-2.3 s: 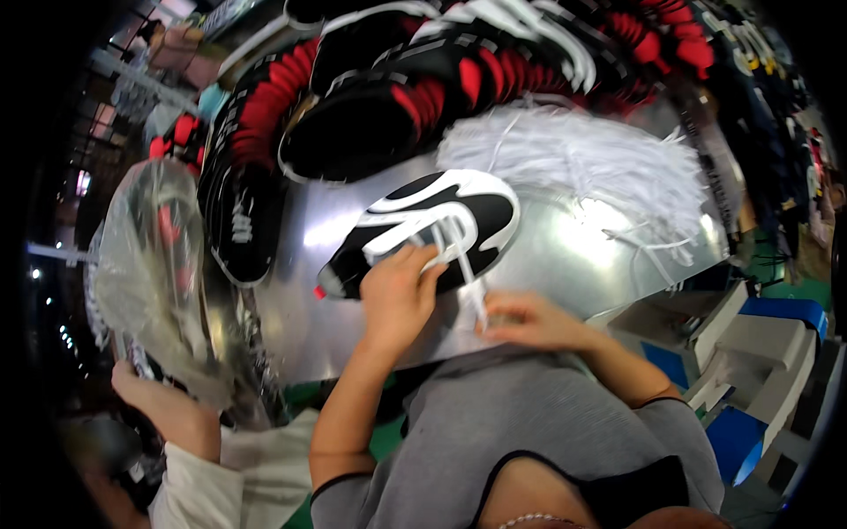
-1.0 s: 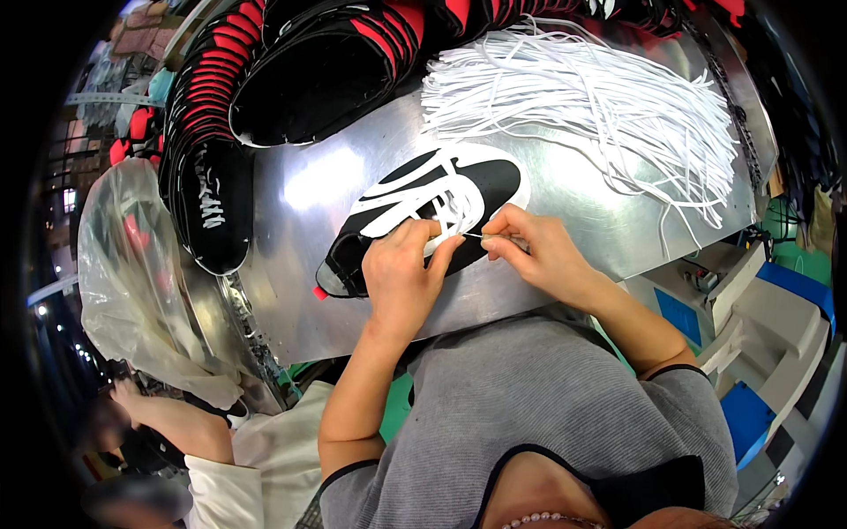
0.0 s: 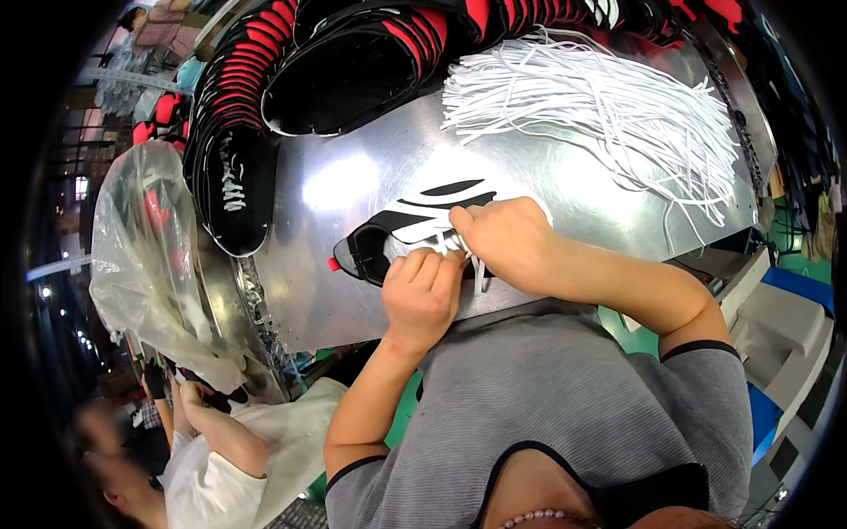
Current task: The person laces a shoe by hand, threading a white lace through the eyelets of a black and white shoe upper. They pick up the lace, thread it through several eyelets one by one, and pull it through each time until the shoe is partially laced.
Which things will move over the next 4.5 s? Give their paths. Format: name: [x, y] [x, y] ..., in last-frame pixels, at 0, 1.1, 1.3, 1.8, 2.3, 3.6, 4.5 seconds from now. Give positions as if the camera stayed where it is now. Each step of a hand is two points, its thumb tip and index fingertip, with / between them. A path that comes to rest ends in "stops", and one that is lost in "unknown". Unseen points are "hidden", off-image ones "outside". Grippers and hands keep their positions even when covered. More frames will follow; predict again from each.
black and white shoe upper: [434, 235] [432, 241] [429, 241] [434, 234] [439, 243] [447, 218] [443, 213]
white shoelace: [458, 247] [460, 238] [468, 242] [469, 243] [467, 248] [468, 230] [462, 206]
small lacing hook tool: hidden [467, 196] [472, 200] [471, 221] [490, 193] [500, 255] [489, 244]
left hand: [454, 263]/[456, 257] [447, 232]/[416, 206] [455, 229]/[422, 208] [448, 233]/[426, 204] [444, 244]/[424, 210] [440, 264]/[431, 246] [454, 244]/[439, 233]
right hand: [480, 243]/[471, 229] [447, 212]/[440, 196] [452, 216]/[447, 202] [473, 226]/[479, 216] [489, 208]/[493, 195] [480, 270]/[483, 261] [485, 246]/[493, 242]

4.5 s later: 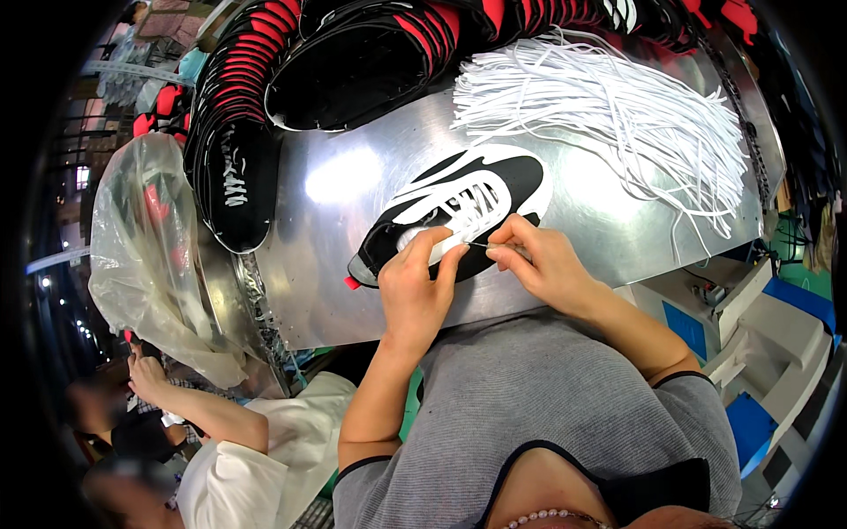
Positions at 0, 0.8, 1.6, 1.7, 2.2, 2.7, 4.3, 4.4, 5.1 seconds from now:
black and white shoe upper: [453, 216] [450, 230] [286, 280] [245, 260] [233, 188] stops
small lacing hook tool: [498, 247] [505, 175] hidden hidden hidden [578, 49] [478, 199] [481, 201] [474, 214]
black and white shoe upper: hidden hidden hidden hidden [372, 97] [365, 88] [415, 202] [418, 203] [409, 217]
white shoelace: hidden hidden hidden hidden hidden [539, 40] [462, 226] [465, 227] [454, 243]
left hand: [462, 246]/[447, 234] [461, 277]/[442, 262] [258, 299]/[248, 251] [270, 257]/[255, 249] [282, 133]/[253, 134] [278, 124]/[275, 128] [414, 206]/[454, 192] [415, 207]/[455, 194] [421, 213]/[436, 203]
right hand: [494, 250]/[501, 245] [493, 184]/[495, 167] [529, 101]/[531, 94] [547, 74]/[553, 73] [535, 62]/[549, 60] [551, 39]/[557, 40] [448, 206]/[448, 217] [448, 208]/[449, 218] [466, 222]/[462, 200]

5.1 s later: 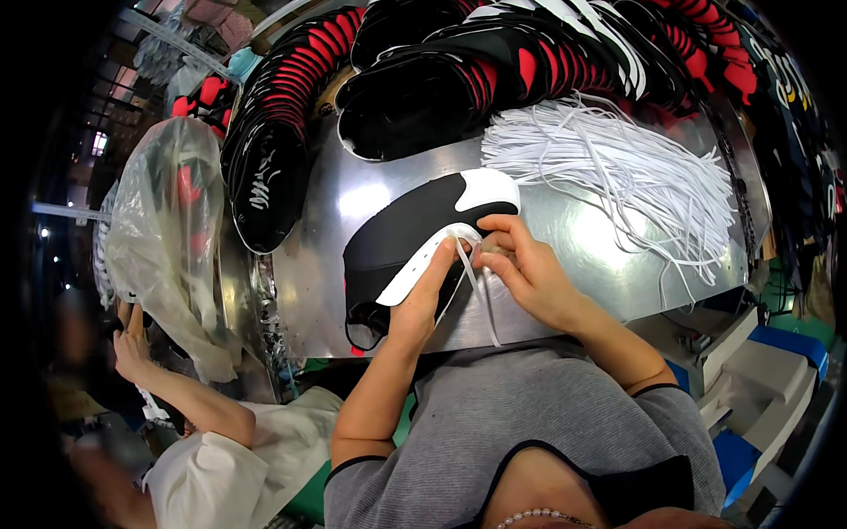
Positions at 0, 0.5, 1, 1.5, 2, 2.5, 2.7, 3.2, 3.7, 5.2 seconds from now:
small lacing hook tool: [492, 247] [486, 244] [493, 235] [519, 186] [487, 276] [536, 256] [490, 221] [494, 229] [479, 258] [540, 215]
black and white shoe upper: [426, 249] [420, 255] [418, 258] [432, 248] [410, 199] [426, 252] [418, 258] [420, 256] [428, 255] [445, 252]
white shoelace: [471, 271] [472, 271] [469, 276] [472, 277] [454, 242] [496, 273] [471, 244] [461, 234] [458, 233] [493, 285]
left hand: [447, 241]/[460, 235] [454, 251]/[460, 239] [444, 258]/[449, 246] [456, 279]/[438, 250] [417, 242]/[413, 229] [436, 272]/[428, 262] [443, 269]/[434, 255] [455, 246]/[441, 254] [454, 253]/[443, 256] [460, 254]/[458, 251]
right hand: [485, 253]/[483, 235] [487, 247]/[485, 238] [501, 242]/[503, 215] [492, 196]/[501, 183] [465, 295]/[474, 299] [508, 267]/[504, 263] [467, 231]/[462, 223] [482, 236]/[486, 226] [480, 262]/[486, 259] [514, 225]/[524, 205]

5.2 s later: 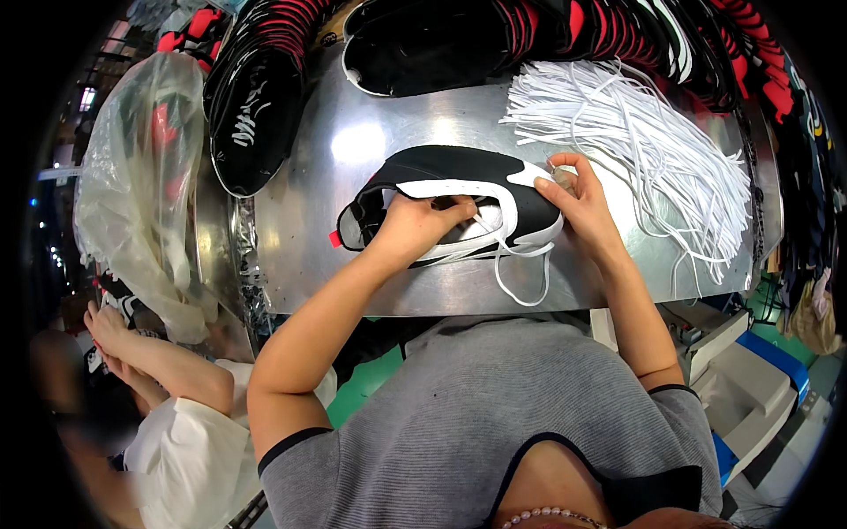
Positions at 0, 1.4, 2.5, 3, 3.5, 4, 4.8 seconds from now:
small lacing hook tool: [564, 179] [595, 208] [552, 196] [567, 194] [550, 175] [533, 157] [532, 140]
black and white shoe upper: [453, 205] [526, 173] [502, 186] [504, 193] stops
white shoelace: [506, 249] [577, 210] [538, 234] [552, 232] [547, 247] [539, 229] [547, 211]
left hand: [472, 210]/[469, 205] [558, 194]/[554, 186] [517, 182]/[510, 199] [521, 189]/[518, 193] [526, 203]/[526, 213] [521, 202]/[510, 186] [425, 216]/[421, 197]
right hand: [535, 184]/[546, 164] [563, 209]/[565, 189] [533, 197]/[544, 169] [553, 196]/[560, 184] [535, 199]/[538, 196] [542, 165]/[536, 156] [533, 148]/[534, 136]

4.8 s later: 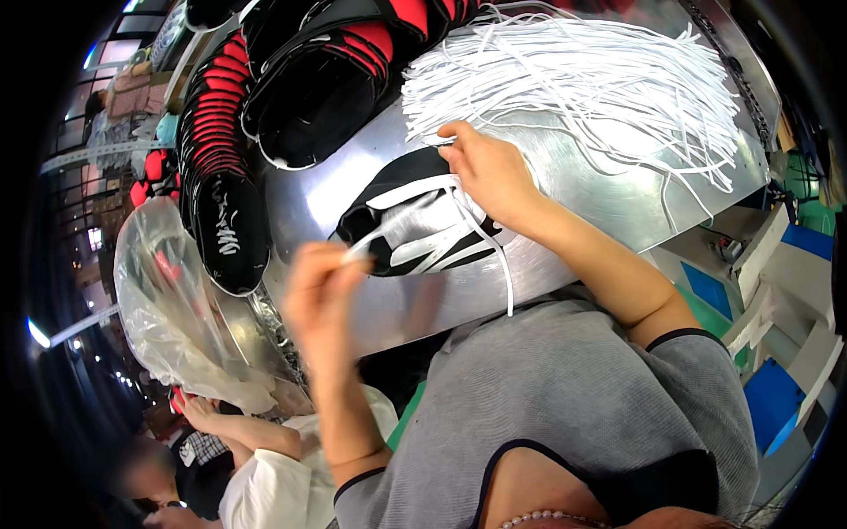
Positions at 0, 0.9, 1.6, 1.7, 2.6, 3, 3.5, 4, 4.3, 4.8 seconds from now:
small lacing hook tool: [442, 142] [468, 224] [459, 219] [458, 218] [453, 184] [466, 214] [483, 198] [500, 182] [496, 166] [507, 250]
black and white shoe upper: [430, 212] [428, 200] [438, 215] [437, 217] [429, 230] [432, 227] [431, 223] [430, 224] [425, 212] [420, 192]
white shoelace: [461, 216] [463, 209] [483, 253] [483, 254] [476, 236] [485, 243] [488, 268] [484, 225] [464, 212] [459, 196]
left hand: [346, 277]/[332, 267] [448, 235]/[430, 226] [461, 252]/[450, 252] [465, 254]/[453, 256] [445, 221]/[419, 209] [444, 228]/[421, 211] [435, 241]/[421, 210] [439, 221]/[418, 203] [420, 232]/[399, 202] [448, 220]/[437, 207]
right hand: [444, 150]/[444, 135] [469, 229]/[472, 210] [458, 224]/[458, 215] [459, 228]/[456, 219] [449, 200]/[450, 190] [466, 217]/[471, 204] [435, 221]/[441, 200] [488, 198]/[495, 184] [482, 178]/[493, 167] [504, 267]/[505, 260]

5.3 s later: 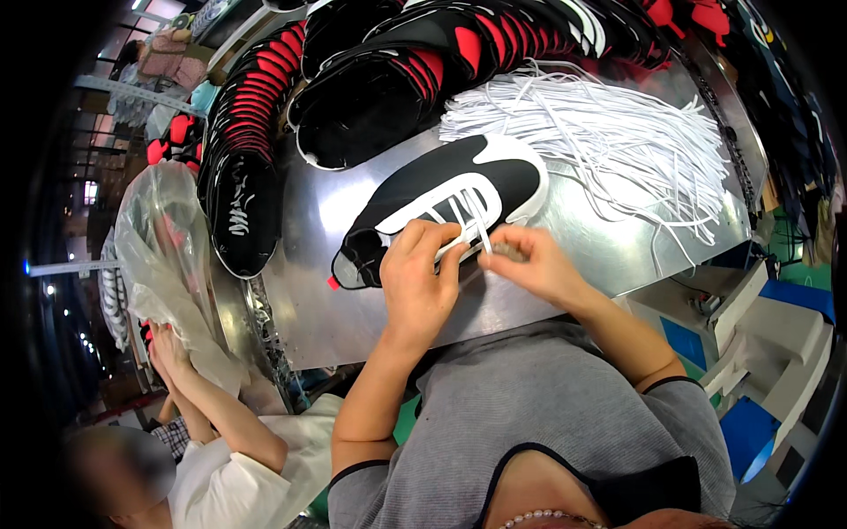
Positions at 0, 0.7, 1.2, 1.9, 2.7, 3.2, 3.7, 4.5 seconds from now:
small lacing hook tool: [507, 250] [484, 190] [508, 244] [571, 201] [517, 205] [485, 208] [478, 222] hidden
black and white shoe upper: [443, 209] [432, 223] [441, 220] [438, 231] [444, 241] [435, 250] stops
white shoelace: [471, 218] [467, 208] [464, 207] [472, 252] [474, 237] [466, 246] [469, 253] [460, 254]
left hand: [461, 243]/[454, 232] [468, 243]/[452, 231] [470, 240]/[449, 233] [455, 267]/[451, 262] [461, 273]/[460, 267] [445, 255]/[418, 222] [454, 244]/[429, 226] [435, 250]/[421, 230]
right hand: [483, 267]/[486, 263] [467, 197]/[470, 187] [497, 245]/[501, 242] [540, 228]/[537, 211] [527, 74]/[519, 54] [463, 220]/[464, 206] [465, 228]/[470, 213] [487, 222]/[494, 214]

